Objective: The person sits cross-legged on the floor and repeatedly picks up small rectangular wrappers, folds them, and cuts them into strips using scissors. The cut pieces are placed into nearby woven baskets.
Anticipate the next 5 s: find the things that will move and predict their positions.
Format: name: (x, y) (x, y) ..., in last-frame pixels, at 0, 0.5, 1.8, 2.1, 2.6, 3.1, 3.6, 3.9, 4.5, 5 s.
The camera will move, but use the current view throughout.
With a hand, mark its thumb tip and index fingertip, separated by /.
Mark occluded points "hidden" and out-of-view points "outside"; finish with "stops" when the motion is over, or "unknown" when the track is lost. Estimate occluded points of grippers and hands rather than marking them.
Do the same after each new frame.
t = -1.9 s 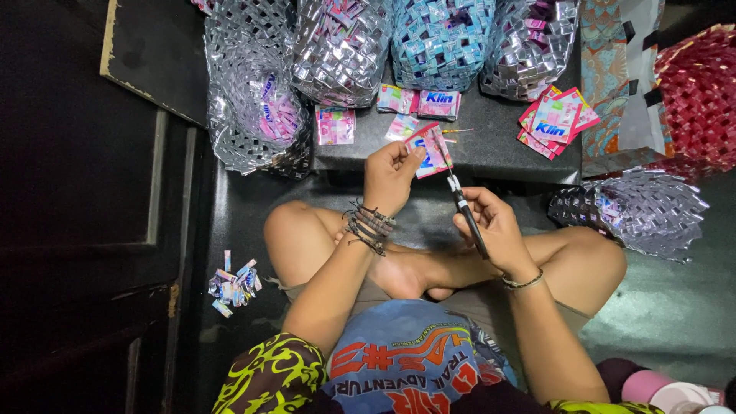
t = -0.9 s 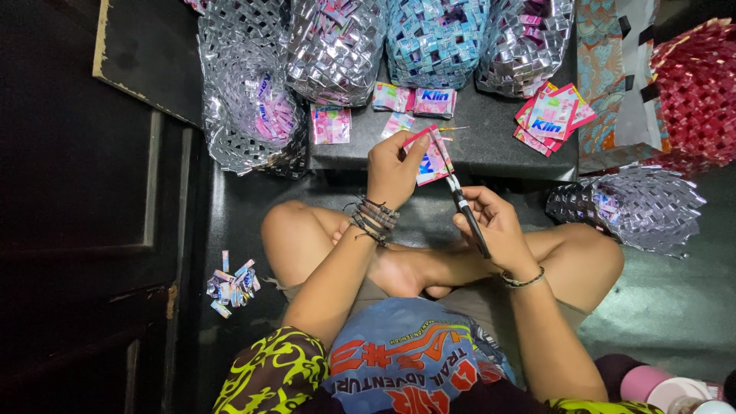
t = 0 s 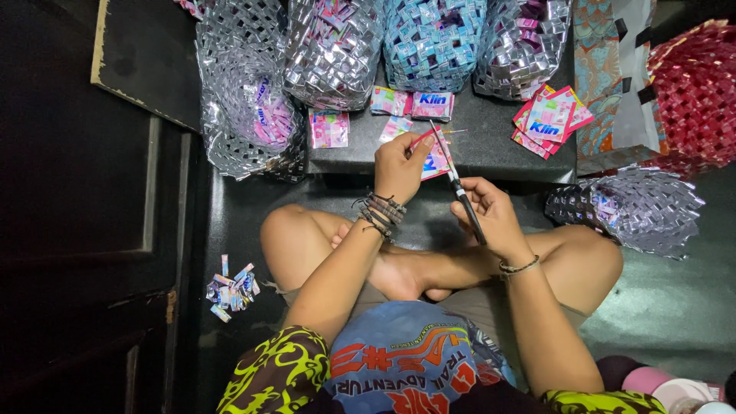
black and white scissors: (457, 185) (492, 164) (488, 146) stops
pink Klin wrapper piece: (432, 158) (411, 142) (416, 177) (413, 177) (409, 179) (402, 181) (416, 189) (418, 199) (410, 190) (413, 211)
left hand: (428, 137)/(430, 146) (393, 125)/(402, 135) (409, 178)/(409, 184) (396, 165)/(407, 195) (400, 165)/(399, 195) (397, 165)/(395, 196) (416, 177)/(419, 178) (415, 182)/(409, 202) (392, 169)/(394, 195) (411, 186)/(398, 206)
right hand: (453, 204)/(455, 186) (478, 184)/(503, 161) (418, 176)/(421, 185) (422, 171)/(424, 197) (413, 184)/(419, 169) (407, 182)/(410, 176) (422, 178)/(424, 164) (425, 176)/(422, 190) (424, 175)/(417, 165) (417, 206)/(418, 197)

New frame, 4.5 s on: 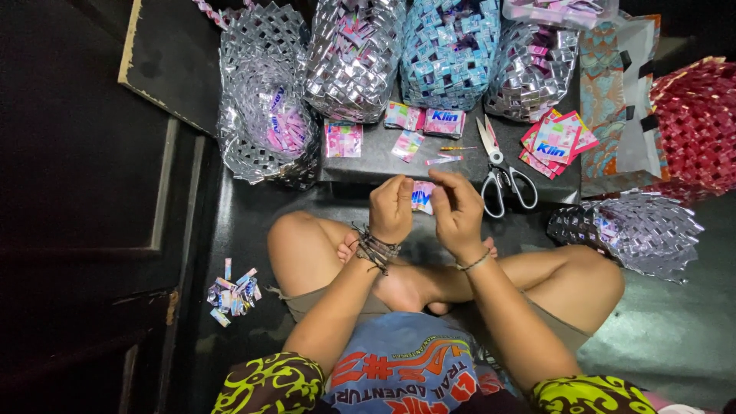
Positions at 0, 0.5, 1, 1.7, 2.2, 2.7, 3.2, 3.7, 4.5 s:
black and white scissors: (498, 163) (498, 163) (498, 163) (498, 163) (498, 163) (498, 163) (494, 158) (503, 173) (469, 215)
pink Klin wrapper piece: (422, 197) (423, 218) (426, 224) (434, 191) (438, 188) (420, 196) (412, 178) (420, 189) (415, 197)
left hand: (406, 176)/(405, 202) (422, 194)/(408, 213) (429, 201)/(412, 212) (413, 187)/(418, 194) (424, 193)/(422, 195) (430, 194)/(434, 209) (420, 173)/(428, 179) (431, 184)/(434, 202) (431, 194)/(427, 213)
right hand: (437, 183)/(430, 173) (426, 214)/(428, 206) (433, 212)/(434, 213) (439, 199)/(430, 212) (445, 196)/(433, 207) (425, 216)/(412, 216) (495, 193)/(510, 171) (507, 205)/(514, 176) (478, 247)/(472, 210)

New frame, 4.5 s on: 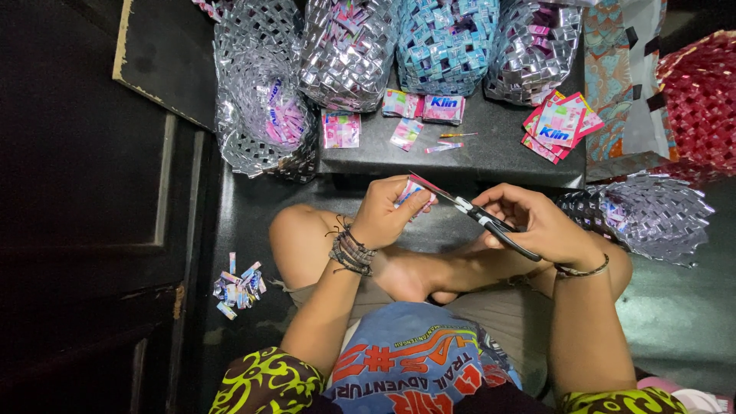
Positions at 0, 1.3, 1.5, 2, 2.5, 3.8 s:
black and white scissors: (471, 212) (481, 202) (481, 198) (485, 167) (466, 150) (467, 149)
pink Klin wrapper piece: (415, 194) (427, 182) (427, 180) (402, 174) (402, 168) (415, 181)
left hand: (432, 191)/(428, 211) (444, 182)/(439, 200) (443, 179)/(439, 195) (409, 168)/(414, 177) (393, 163)/(414, 151) (427, 177)/(435, 189)
right hand: (481, 244)/(475, 206) (485, 236)/(480, 203) (484, 232)/(482, 200) (494, 193)/(501, 163) (469, 170)/(464, 148) (491, 181)/(492, 146)

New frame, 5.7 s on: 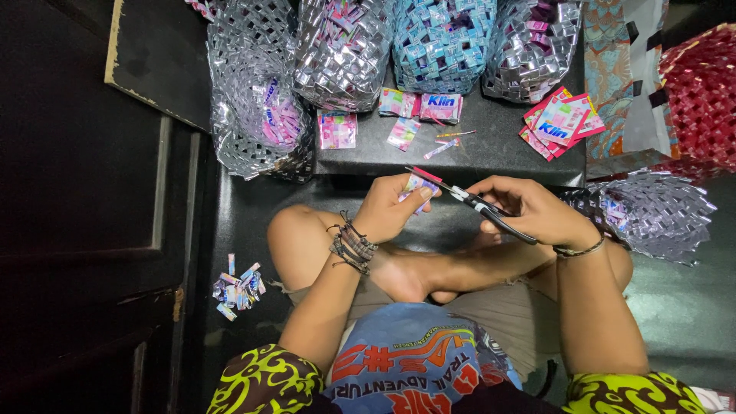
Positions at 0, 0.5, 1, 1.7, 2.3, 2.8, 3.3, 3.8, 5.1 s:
black and white scissors: (469, 199) (472, 196) (490, 166) (472, 144) (476, 154) stops
pink Klin wrapper piece: (420, 190) (423, 187) (412, 182) (410, 169) (396, 180) (401, 167) (405, 157) (405, 112) (398, 108)
left hand: (433, 188)/(432, 205) (437, 186)/(436, 203) (422, 180)/(427, 192) (422, 182)/(423, 164) (395, 184)/(414, 175) (369, 159)/(389, 172) (394, 159)/(394, 167) (394, 150)/(389, 142) (410, 154)/(399, 118)
right hand: (479, 227)/(468, 199) (482, 224)/(472, 197) (498, 198)/(507, 164) (485, 162)/(481, 143) (410, 183)/(409, 181) (426, 172)/(425, 173) (445, 161)/(435, 153) (423, 113)/(423, 98) (411, 120)/(414, 117)

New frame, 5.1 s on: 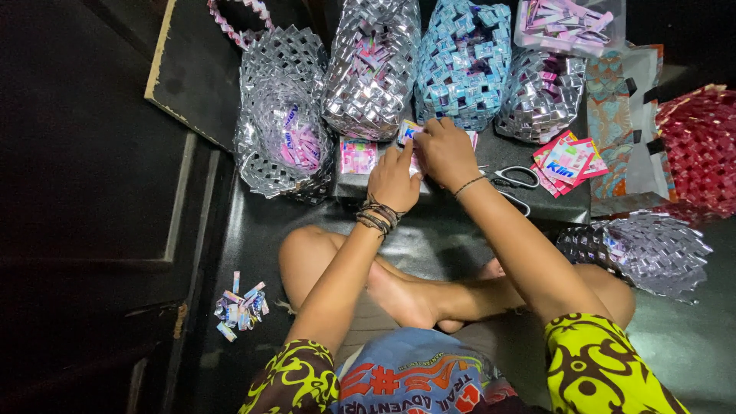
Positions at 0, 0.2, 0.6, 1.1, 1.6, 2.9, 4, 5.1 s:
red-edged Klin sachet: (568, 161) (568, 161) (568, 161) (568, 161) (568, 161) (568, 161) (618, 172) (437, 210)
left hand: (418, 176)/(409, 142) (418, 178)/(411, 145) (412, 175)/(407, 143) (411, 173)/(405, 149) (418, 173)/(407, 154) (501, 200)/(504, 178) (510, 197)/(517, 180) (415, 205)/(416, 210)
right hand: (420, 144)/(422, 142) (420, 144)/(417, 140) (413, 143)/(407, 118) (408, 143)/(411, 128) (446, 156)/(450, 144) (534, 188)/(543, 174) (591, 185)/(601, 186) (453, 209)/(453, 206)

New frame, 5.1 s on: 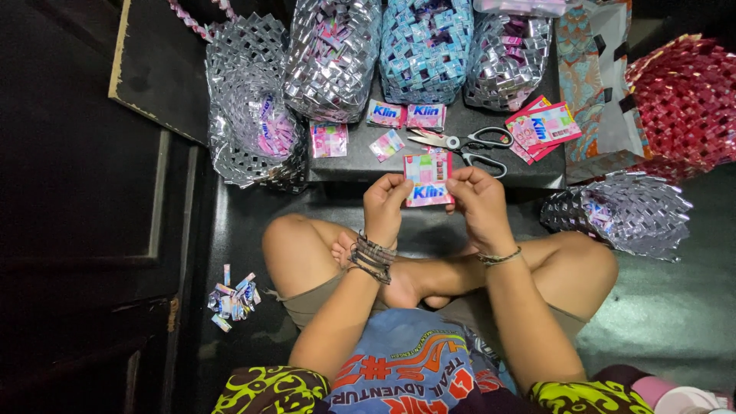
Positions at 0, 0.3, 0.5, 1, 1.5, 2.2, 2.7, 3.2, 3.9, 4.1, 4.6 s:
red-edged Klin sachet: (428, 179) (373, 174) (345, 169) (363, 163) (390, 165) (393, 162) (353, 157) (366, 157) (396, 179) (397, 178) (400, 173)
small pink and green wrapper piece: (386, 145) (386, 145) (380, 141) (385, 155) (389, 147) (399, 164) (413, 153) (393, 131) stops
left hand: (409, 181)/(411, 185) (359, 179)/(358, 178) (343, 174)/(337, 171) (364, 174)/(360, 161) (379, 170)/(386, 158) (382, 169)/(390, 161) (342, 168)/(348, 159) (357, 163)/(364, 157) (394, 173)/(396, 165) (389, 174)/(396, 170) (415, 166)/(416, 159)
right hand: (449, 182)/(448, 179) (407, 170)/(407, 163) (382, 177)/(380, 147) (402, 156)/(394, 149) (408, 164)/(400, 145) (407, 174)/(406, 150) (423, 154)/(427, 143) (406, 147)/(396, 143) (413, 173)/(407, 165) (423, 173)/(415, 170) (436, 171)/(418, 174)

